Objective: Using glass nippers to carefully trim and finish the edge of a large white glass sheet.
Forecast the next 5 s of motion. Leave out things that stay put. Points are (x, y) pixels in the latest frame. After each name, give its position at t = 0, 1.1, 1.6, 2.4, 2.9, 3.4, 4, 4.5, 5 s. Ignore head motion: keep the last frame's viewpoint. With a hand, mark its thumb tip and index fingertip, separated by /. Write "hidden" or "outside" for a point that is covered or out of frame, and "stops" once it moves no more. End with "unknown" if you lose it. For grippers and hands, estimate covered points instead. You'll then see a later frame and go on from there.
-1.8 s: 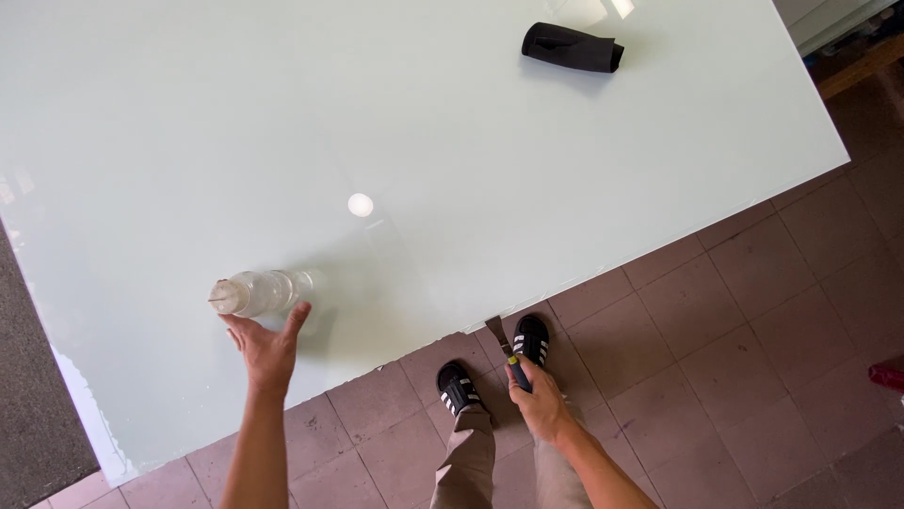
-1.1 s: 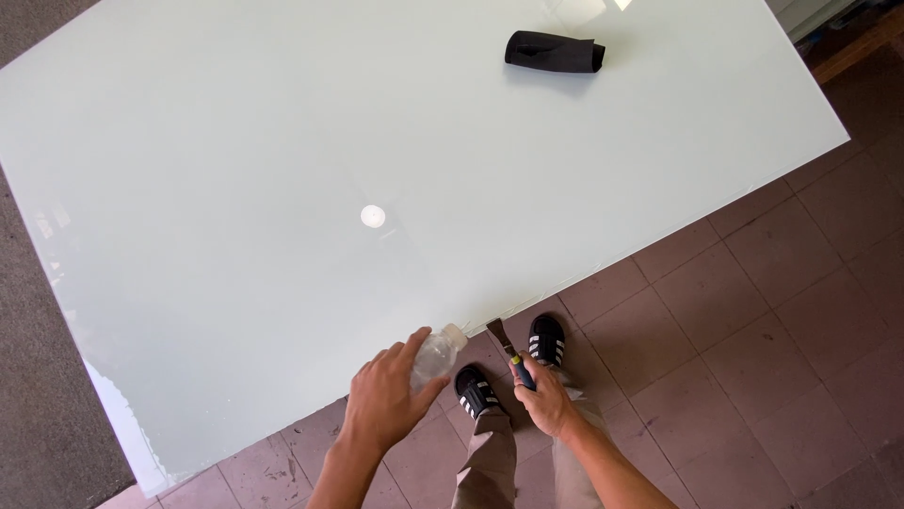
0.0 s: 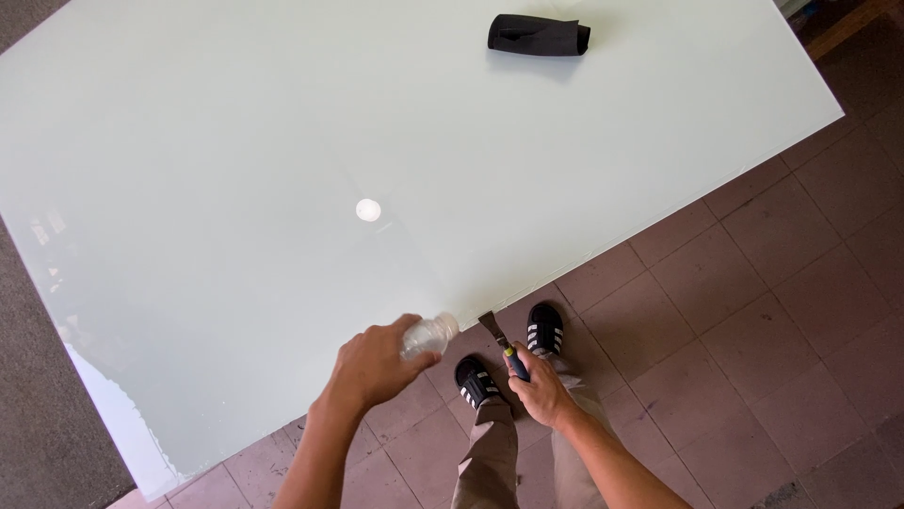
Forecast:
clear plastic bottle: (422, 339) (368, 268) stops
glass nippers with blue and yellow handles: (507, 351) (527, 331) (541, 346) (548, 337) (551, 335) (548, 335) (547, 336) (537, 338) (558, 326)
left hand: (434, 351)/(420, 327) (399, 303)/(328, 258) stops
right hand: (513, 376)/(511, 372) (526, 350)/(530, 338) (543, 379)/(529, 344) (550, 364)/(540, 361) (546, 360)/(543, 360) (545, 356)/(538, 356) (543, 361)/(532, 349) (538, 365)/(527, 354) (556, 340)/(554, 322)

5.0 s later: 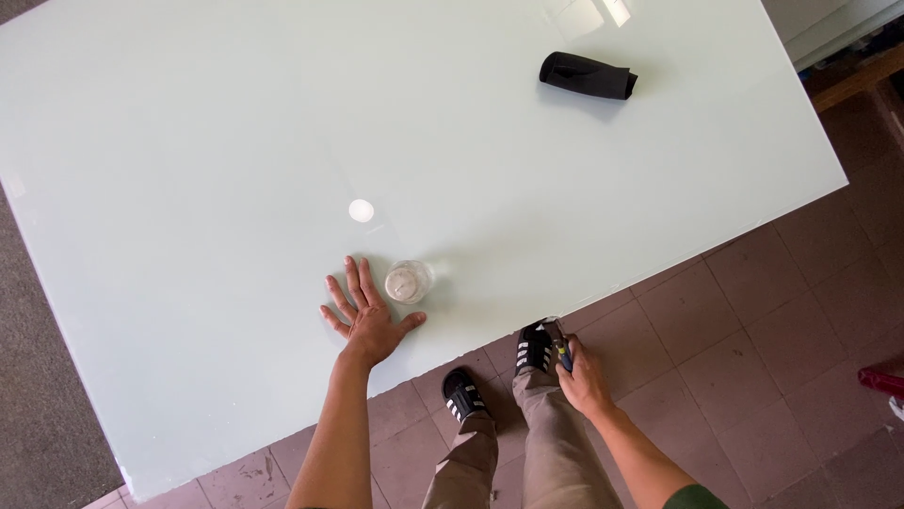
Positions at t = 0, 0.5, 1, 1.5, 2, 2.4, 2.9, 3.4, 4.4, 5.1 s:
glass nippers with blue and yellow handles: (561, 349) (539, 372) (531, 371) (533, 374) (550, 415) (603, 431) (638, 364) (592, 347) (589, 344) (585, 343)
right hand: (558, 363)/(558, 345) (541, 402)/(523, 373) (533, 402)/(522, 382) (540, 407)/(534, 404) (559, 453)/(524, 424) (617, 475)/(585, 457) (638, 403)/(633, 399) (602, 382)/(582, 354) (589, 365)/(588, 373) (586, 366)/(583, 371)

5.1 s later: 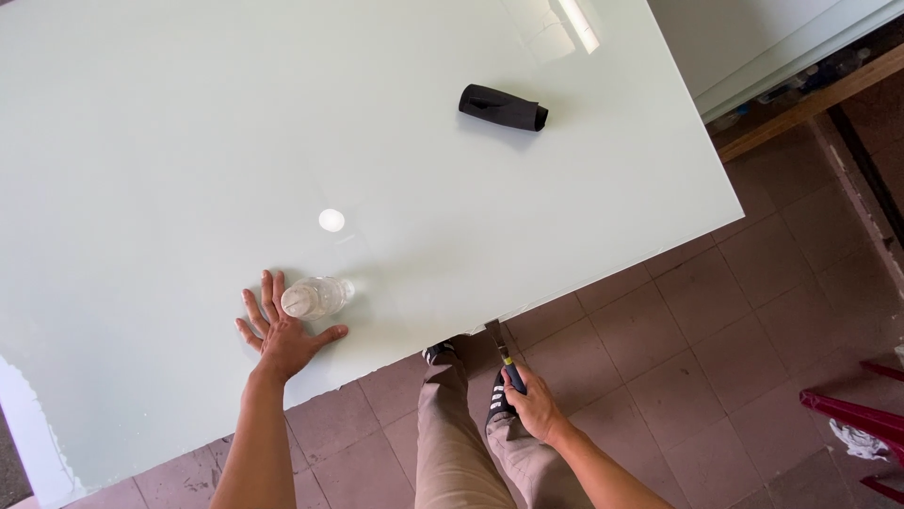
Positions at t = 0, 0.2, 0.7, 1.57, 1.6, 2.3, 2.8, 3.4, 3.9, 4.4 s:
clear plastic bottle: (316, 297) (316, 297) (437, 335) (452, 329) (452, 329) (386, 266) stops
glass nippers with blue and yellow handles: (507, 359) (505, 360) (502, 361) (503, 361) (503, 361) (502, 362) (502, 360) (502, 361) (503, 350) (534, 351)
left hand: (349, 329)/(275, 274) (354, 322)/(277, 274) (442, 354)/(433, 315) (446, 339)/(441, 321) (447, 340)/(440, 324) (409, 290)/(359, 253) (406, 306)/(338, 254) stops
right hand: (506, 383)/(504, 387) (506, 386)/(503, 387) (505, 391)/(508, 392) (504, 390)/(509, 392) (504, 390)/(508, 392) (503, 388)/(505, 391) (502, 386)/(504, 387) (504, 388)/(502, 383) (504, 361)/(503, 349) (532, 370)/(526, 367)

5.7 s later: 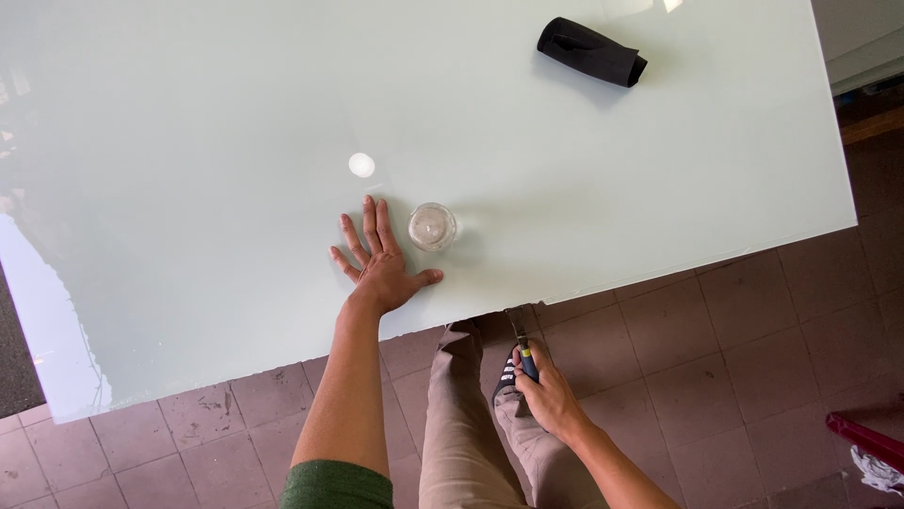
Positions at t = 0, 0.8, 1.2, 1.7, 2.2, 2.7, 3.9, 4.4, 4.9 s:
glass nippers with blue and yellow handles: (524, 351) (522, 343) (523, 354) (525, 348) (526, 350) (524, 345) (523, 343) (542, 356) (517, 356)
right hand: (520, 372)/(513, 366) (515, 359)/(514, 354) (521, 384)/(508, 366) (520, 369)/(511, 361) (523, 366)/(519, 365) (520, 362)/(519, 350) (520, 356)/(518, 347) (544, 380)/(543, 385) (520, 385)/(503, 363)

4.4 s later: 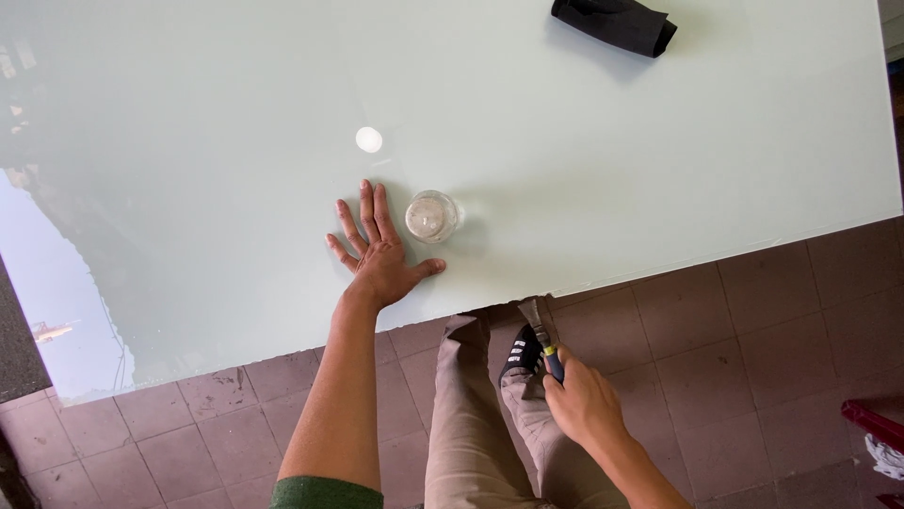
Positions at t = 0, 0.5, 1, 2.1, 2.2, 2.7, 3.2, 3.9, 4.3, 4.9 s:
glass nippers with blue and yellow handles: (548, 348) (522, 347) (516, 342) (522, 348) (521, 346) (519, 339) (524, 330) (540, 348) (538, 343) (544, 321)
right hand: (550, 372)/(548, 377) (524, 378)/(508, 354) (511, 363)/(508, 353) (522, 375)/(517, 364) (517, 371)/(514, 361) (514, 361)/(509, 348) (522, 335)/(525, 316) (542, 377)/(525, 349) (537, 367)/(523, 353) (537, 336)/(532, 319)

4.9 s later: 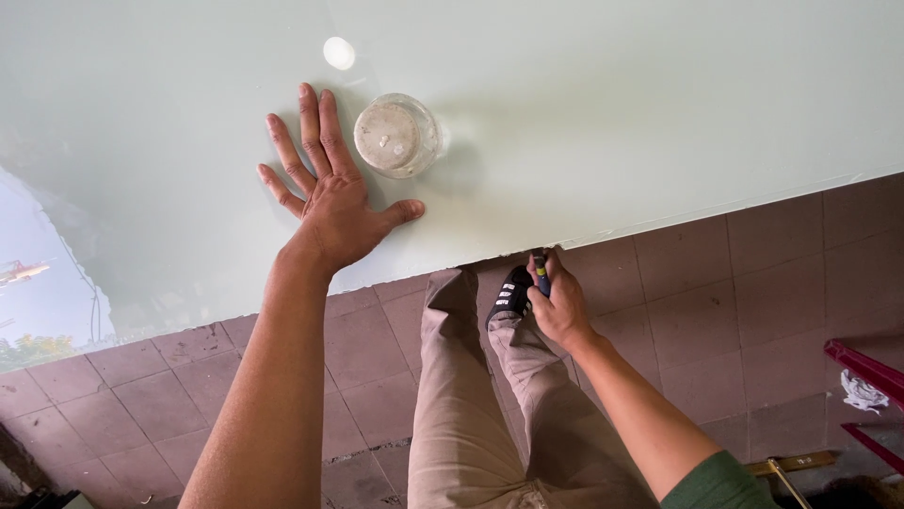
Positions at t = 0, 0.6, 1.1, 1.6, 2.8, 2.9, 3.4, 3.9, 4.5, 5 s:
glass nippers with blue and yellow handles: (541, 273) (541, 318) (577, 310) (589, 301) (584, 296) (585, 294) (583, 295) (574, 292) (568, 260) (569, 296)
right hand: (532, 291)/(527, 271) (538, 354)/(517, 309) (572, 351)/(550, 308) (576, 331)/(563, 317) (577, 327)/(577, 320) (578, 327)/(577, 321) (573, 325)/(570, 316) (567, 320)/(560, 311) (558, 262)/(564, 265) (565, 324)/(549, 303)

